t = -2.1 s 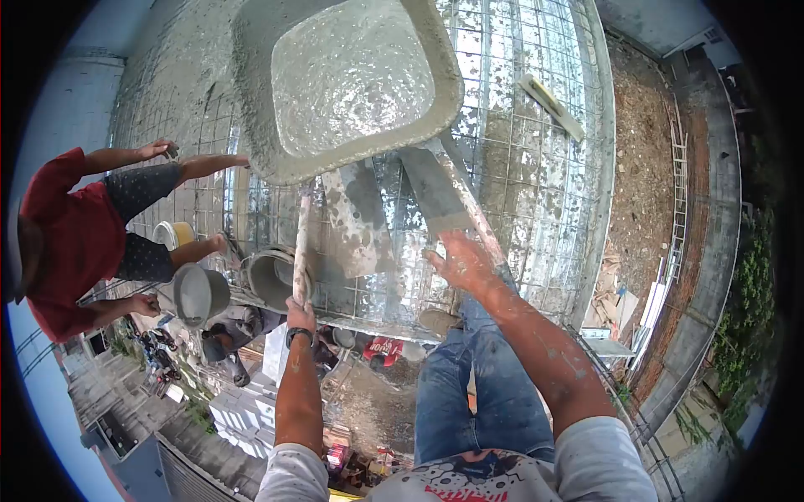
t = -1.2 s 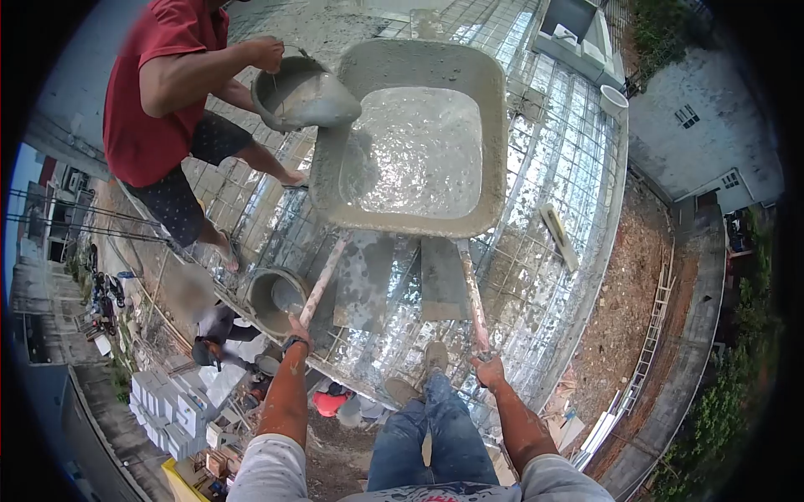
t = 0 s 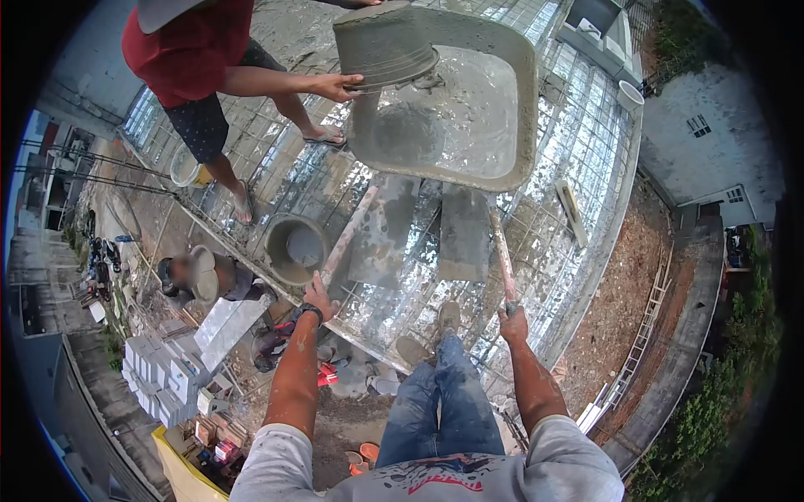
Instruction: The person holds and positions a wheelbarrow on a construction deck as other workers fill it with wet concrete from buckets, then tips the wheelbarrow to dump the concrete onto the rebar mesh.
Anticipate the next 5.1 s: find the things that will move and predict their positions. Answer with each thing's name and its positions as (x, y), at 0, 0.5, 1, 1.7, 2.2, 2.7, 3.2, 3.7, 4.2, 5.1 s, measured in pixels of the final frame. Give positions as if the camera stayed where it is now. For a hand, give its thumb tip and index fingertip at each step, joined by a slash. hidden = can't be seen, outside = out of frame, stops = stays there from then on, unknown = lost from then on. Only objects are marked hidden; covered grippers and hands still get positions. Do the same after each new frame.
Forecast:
concrete-coated pink wheelbarrow: (443, 115) (440, 116) (429, 123) (444, 118) (447, 115) (446, 114) (449, 113) (449, 111) (446, 111) (464, 111)

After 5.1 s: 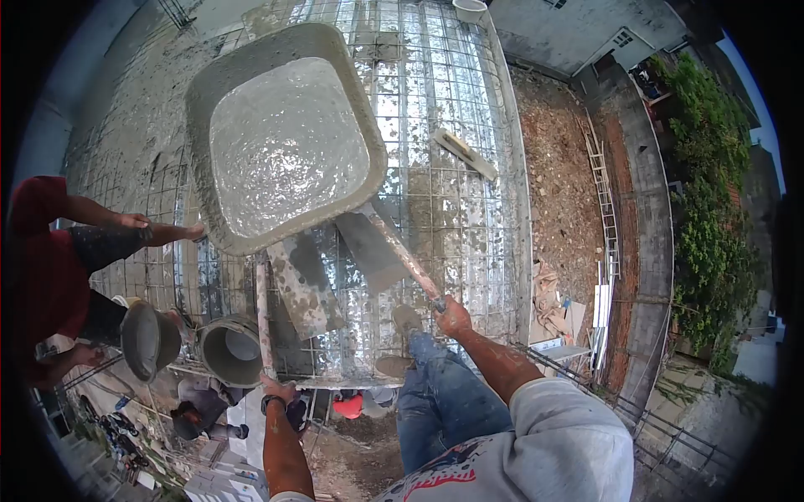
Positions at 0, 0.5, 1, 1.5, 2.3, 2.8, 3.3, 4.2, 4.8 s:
concrete-coated pink wheelbarrow: (286, 148) (287, 150) (281, 154) (276, 155) (274, 151) (262, 161) (263, 153) (273, 141) (269, 144)
left hand: (292, 386)/(258, 370) (292, 386)/(258, 371) (292, 381)/(258, 373) (290, 380)/(258, 372) (285, 380)/(259, 370) (278, 385)/(265, 379) (280, 379)/(271, 371) (294, 380)/(279, 381) (297, 356)/(276, 349)

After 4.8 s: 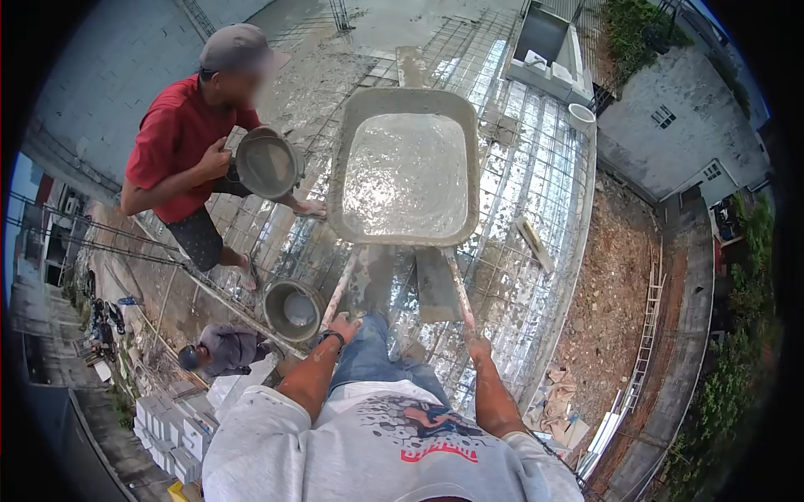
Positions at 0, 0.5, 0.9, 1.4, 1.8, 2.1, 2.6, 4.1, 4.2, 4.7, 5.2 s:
concrete-coated pink wheelbarrow: (404, 177) (405, 178) (405, 178) (405, 178) (401, 176) (399, 160) (392, 112) (399, 4) outside outside outside
left hand: (361, 322)/(345, 313) (364, 329)/(347, 320) (381, 308)/(365, 300) (346, 318)/(332, 315) (334, 336)/(317, 336) (329, 332)/(314, 336) (304, 276)/(293, 282) (379, 43)/(374, 46) (382, 37)/(378, 39) outside/(371, 0) outside
right hand: (464, 333)/(471, 337) (490, 382)/(484, 378) (482, 368)/(474, 367) (474, 357)/(482, 361) (462, 336)/(465, 344) (462, 332)/(464, 339) (441, 292)/(448, 299) (456, 34)/(462, 36) (455, 25)/(461, 27) outside outside

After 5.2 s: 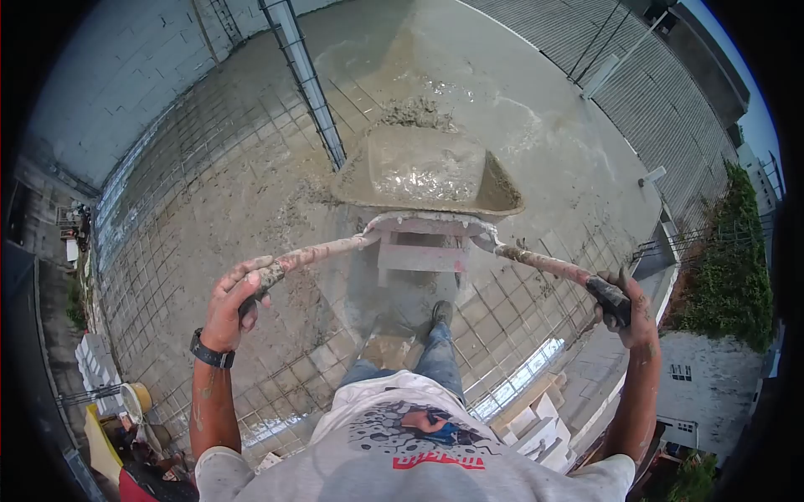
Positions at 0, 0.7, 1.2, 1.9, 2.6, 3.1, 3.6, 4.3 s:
concrete-coated pink wheelbarrow: (427, 195) (441, 128) (450, 128) (454, 85) outside hidden hidden hidden
left hand: (250, 271)/(267, 266) outside/(351, 1) outside outside/(368, 21) (312, 35)/(281, 38) unknown
right hand: (633, 272)/(601, 276) outside/(576, 8) (609, 14)/(592, 14) (637, 79)/(610, 86) (651, 196)/(671, 207) unknown

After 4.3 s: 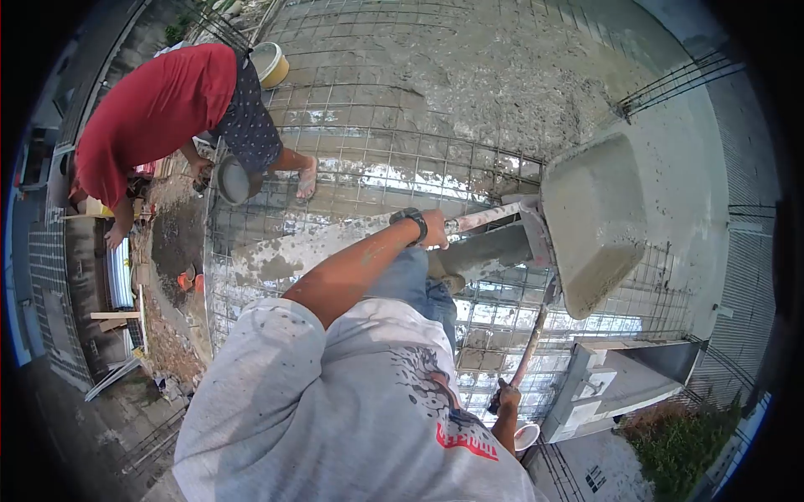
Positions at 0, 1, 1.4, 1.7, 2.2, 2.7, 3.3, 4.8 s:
concrete-coated pink wheelbarrow: (588, 228) (342, 331) (272, 357) (234, 353) (216, 356) (226, 376) (264, 352) (317, 311)
left hand: (446, 247)/(434, 238) (263, 325)/(266, 313) (222, 340)/(225, 328) (198, 331)/(203, 321) (184, 333)/(188, 326) (186, 350)/(187, 339) (194, 332)/(192, 319) (195, 320)/(192, 305)
right hand: (500, 379)/(502, 390) (354, 381)/(357, 390) (307, 391)/(309, 400) (272, 388)/(274, 397) (252, 396)/(252, 404) (253, 412)/(251, 419) (242, 394)/(242, 398) (221, 354)/(233, 360)

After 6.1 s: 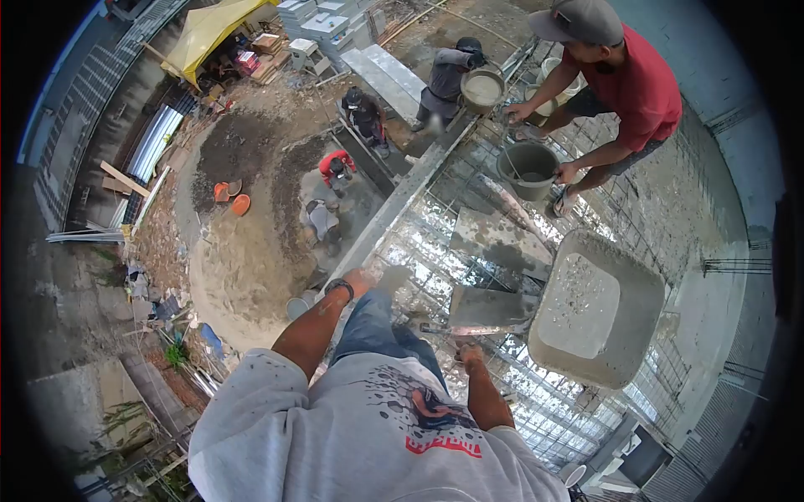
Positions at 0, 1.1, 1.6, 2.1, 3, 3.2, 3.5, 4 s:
left hand: (375, 281)/(366, 277) (348, 308)/(338, 305) (347, 311)/(337, 309) (345, 311)/(340, 307) (339, 298)/(339, 292) (338, 298)/(338, 292) (340, 289)/(340, 280) (345, 286)/(343, 281)

